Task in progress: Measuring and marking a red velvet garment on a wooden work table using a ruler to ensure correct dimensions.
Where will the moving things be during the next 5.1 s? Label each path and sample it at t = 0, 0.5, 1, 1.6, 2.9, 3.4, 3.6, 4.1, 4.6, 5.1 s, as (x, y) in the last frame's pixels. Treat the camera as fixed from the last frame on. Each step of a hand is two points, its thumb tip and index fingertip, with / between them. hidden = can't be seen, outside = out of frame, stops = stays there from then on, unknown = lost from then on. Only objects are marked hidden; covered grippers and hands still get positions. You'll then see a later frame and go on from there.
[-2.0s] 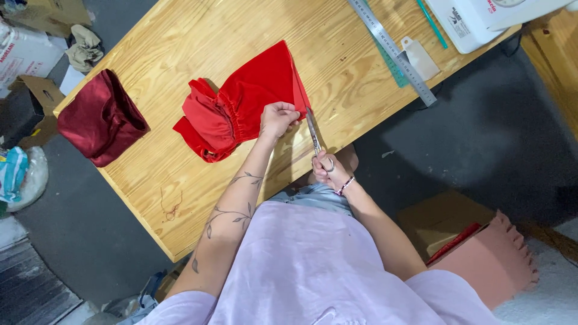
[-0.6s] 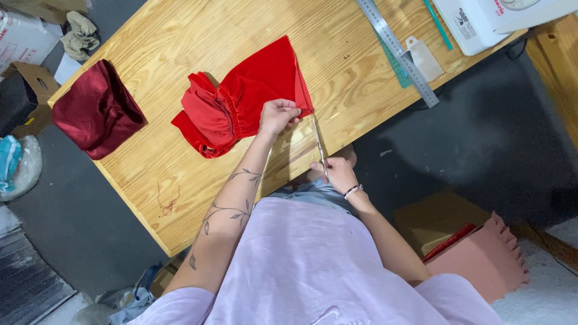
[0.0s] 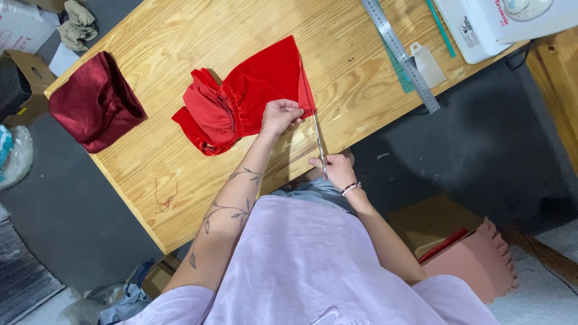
red velvet halter top: (247, 96) (247, 96) (246, 95) (246, 96) (246, 95) (244, 97) (243, 97) (237, 98) (223, 93) (143, 122)
silver scissors: (321, 146) (321, 144) (320, 142) (321, 140) (354, 104) (353, 87) (355, 91) stops
left hand: (304, 113)/(301, 108) (303, 113)/(300, 108) (303, 113)/(300, 107) (303, 112)/(300, 107) (297, 105)/(295, 103) (297, 113)/(298, 105) (298, 119)/(297, 112) (293, 105)/(290, 97) (152, 72)/(151, 63) outside
right hand: (307, 159)/(322, 177) (307, 160)/(321, 175) (306, 157)/(321, 170) (306, 153)/(322, 168) (344, 129)/(354, 133) (356, 112)/(357, 106) (318, 125)/(320, 120) (286, 108)/(293, 100) (295, 57)/(298, 48) (305, 20)/(317, 7)

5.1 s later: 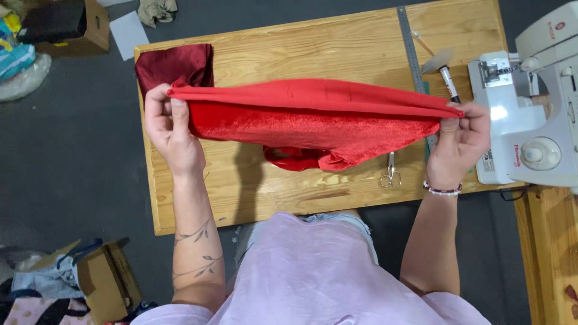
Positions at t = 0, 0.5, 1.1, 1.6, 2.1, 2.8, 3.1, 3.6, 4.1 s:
red velvet halter top: (312, 122) (233, 149) (289, 151) (290, 141) (285, 145) (289, 144) (293, 144) (284, 142) (283, 143)
left hand: (177, 98)/(176, 92) outside (272, 85)/(270, 79) (281, 87)/(283, 84) (306, 116)/(289, 83) (306, 109)/(286, 78) (314, 113)/(302, 81) (361, 163)/(356, 137) (309, 124)/(312, 112)
right hand: (451, 112)/(454, 108) (435, 158)/(446, 163) (354, 166)/(361, 164) (354, 157)/(357, 155) (302, 162)/(310, 136) (318, 174)/(322, 150) (348, 172)/(347, 155) (361, 157)/(363, 155) (371, 158)/(370, 155)

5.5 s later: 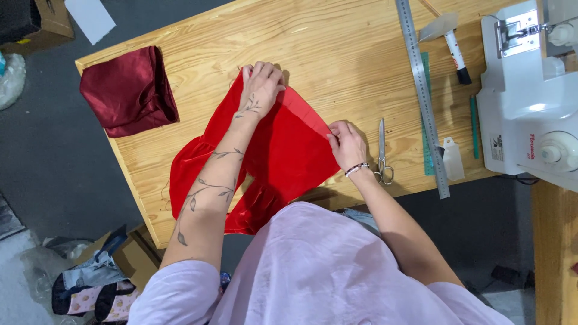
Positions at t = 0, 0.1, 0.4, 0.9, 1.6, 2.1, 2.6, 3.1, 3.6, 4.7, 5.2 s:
red velvet halter top: (262, 153) (260, 154) (252, 153) (256, 156) (261, 148) (247, 145) (245, 146) (242, 147) (252, 142) (269, 154) (272, 154)
left hand: (283, 89)/(279, 84) (283, 90)/(279, 85) (224, 103)/(213, 96) (219, 122)/(213, 130) (215, 106)/(214, 103) (201, 137)/(184, 132) (202, 185)/(191, 188) (148, 155)/(131, 152) (328, 186)/(321, 173) (221, 192)/(205, 202) (212, 172)/(209, 164)
right hand: (329, 136)/(330, 129) (329, 136)/(330, 128) (314, 157)/(311, 154) (293, 208)/(292, 203) (291, 209)/(294, 206) (306, 144)/(304, 140) (261, 76)/(259, 57) (271, 59)/(269, 51) (271, 60)/(273, 48) (305, 106)/(302, 103) (218, 156)/(186, 135)

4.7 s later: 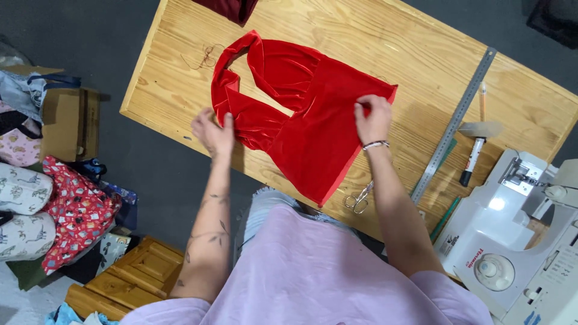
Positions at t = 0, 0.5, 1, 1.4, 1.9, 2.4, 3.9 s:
red velvet halter top: (298, 117) (304, 117) (325, 116) (340, 128) (333, 133) (322, 127) (323, 124)
left hand: (230, 115)/(211, 110) (242, 91)/(244, 83) (333, 169)/(333, 150) (310, 158)/(314, 153) (285, 151)/(280, 150) (266, 156)/(261, 160) (292, 103)/(289, 101)
right hand: (358, 105)/(359, 100) (264, 81)/(259, 40) (354, 91)/(353, 85) (342, 150)/(332, 136) (336, 68)/(323, 69) (330, 53)/(326, 51) (418, 174)/(435, 173)

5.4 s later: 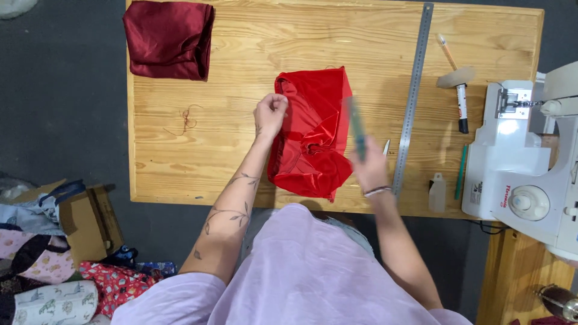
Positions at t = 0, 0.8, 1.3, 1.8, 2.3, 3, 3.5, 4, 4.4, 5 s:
red velvet halter top: (312, 132) (268, 126) (262, 125) (259, 117) (257, 124) (260, 120) stops
translucent green ruler: (356, 128) (358, 122) (353, 103) (322, 78) (308, 71) (299, 46) (297, 59) (291, 58) (293, 59) (303, 60)
left hand: (286, 101)/(286, 100) (179, 102)/(183, 96) (144, 91)/(150, 87) (217, 81)/(217, 58) (251, 70)/(253, 71) (239, 72)/(242, 66) (247, 81)/(246, 77) (253, 82)/(253, 77) stops
right hand: (352, 154)/(359, 143) (366, 119)/(359, 117) (362, 102)/(362, 99) (338, 87)/(343, 84) (323, 81)/(328, 80) (309, 63)/(309, 49) (291, 81)/(289, 71) (290, 80)/(289, 70) (313, 83)/(317, 73) (340, 82)/(358, 69)

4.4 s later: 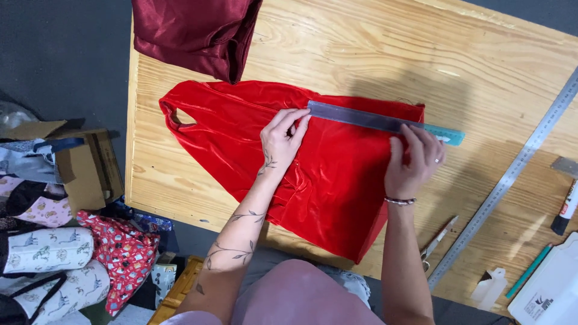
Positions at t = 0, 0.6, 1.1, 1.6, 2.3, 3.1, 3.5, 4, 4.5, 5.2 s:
translucent green ruler: (386, 124) (390, 124) (392, 125) (395, 125) (394, 124) (398, 124) (399, 128) (384, 193) (388, 206) (388, 199)
left hand: (307, 117)/(309, 111) (312, 117)/(314, 114) (314, 119)/(314, 111) (317, 119)/(321, 113) (316, 118)/(320, 112) (320, 118)/(322, 112) (315, 116)/(316, 111) (292, 178)/(292, 167) (243, 187)/(237, 186) (292, 169)/(298, 172)
right hand: (392, 136)/(403, 126) (430, 143)/(468, 136) (432, 142)/(472, 134) (432, 142)/(473, 133) (434, 142)/(471, 134) (436, 142)/(474, 134) (450, 149)/(483, 144) (454, 217)/(464, 210) (453, 239)/(463, 236) (454, 229)/(462, 225)

